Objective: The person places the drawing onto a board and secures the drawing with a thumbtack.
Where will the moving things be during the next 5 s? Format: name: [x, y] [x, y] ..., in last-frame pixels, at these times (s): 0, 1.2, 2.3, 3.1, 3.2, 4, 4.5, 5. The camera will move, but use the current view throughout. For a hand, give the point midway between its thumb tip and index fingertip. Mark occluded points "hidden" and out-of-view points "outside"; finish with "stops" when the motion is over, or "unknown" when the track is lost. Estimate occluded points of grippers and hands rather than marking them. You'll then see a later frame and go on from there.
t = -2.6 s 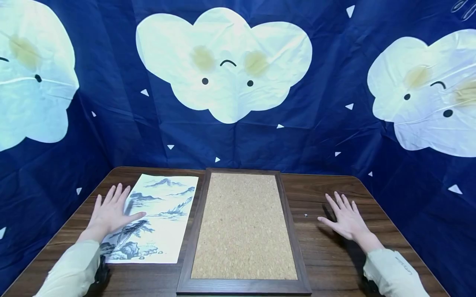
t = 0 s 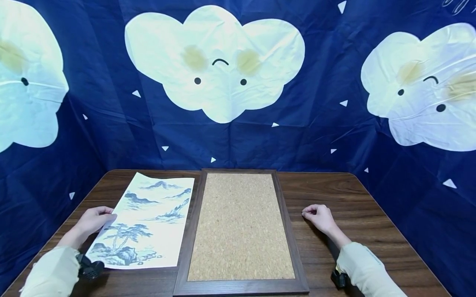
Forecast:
ink landscape drawing on white paper: [149, 219] [155, 189] [231, 211] [241, 223] stops
left hand: [105, 215] [116, 192] [191, 210] [202, 220] [202, 220] [201, 221] [196, 214] [184, 211]

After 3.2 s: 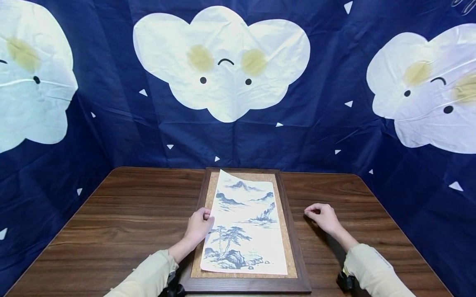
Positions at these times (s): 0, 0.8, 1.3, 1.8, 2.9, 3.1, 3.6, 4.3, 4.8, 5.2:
small metal thumbtack: hidden hidden hidden [302, 213] [296, 210] [294, 208] [288, 204] [278, 195] [264, 189] [253, 185]
left hand: [206, 218] [204, 219] [200, 212] [188, 209] [190, 214] stops
right hand: [300, 213] [300, 212] [300, 211] [298, 212] [291, 211] [289, 208] [283, 205] [272, 197] [258, 190] [247, 185]

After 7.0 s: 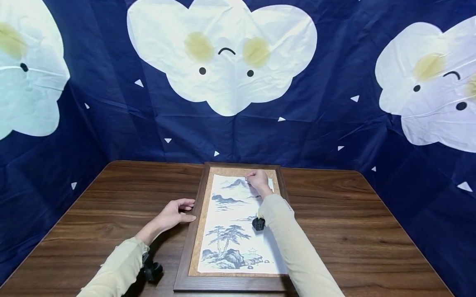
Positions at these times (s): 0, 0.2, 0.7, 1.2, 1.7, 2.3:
right hand: [240, 179] [240, 178] [240, 178] [241, 179] [240, 180] [257, 181]

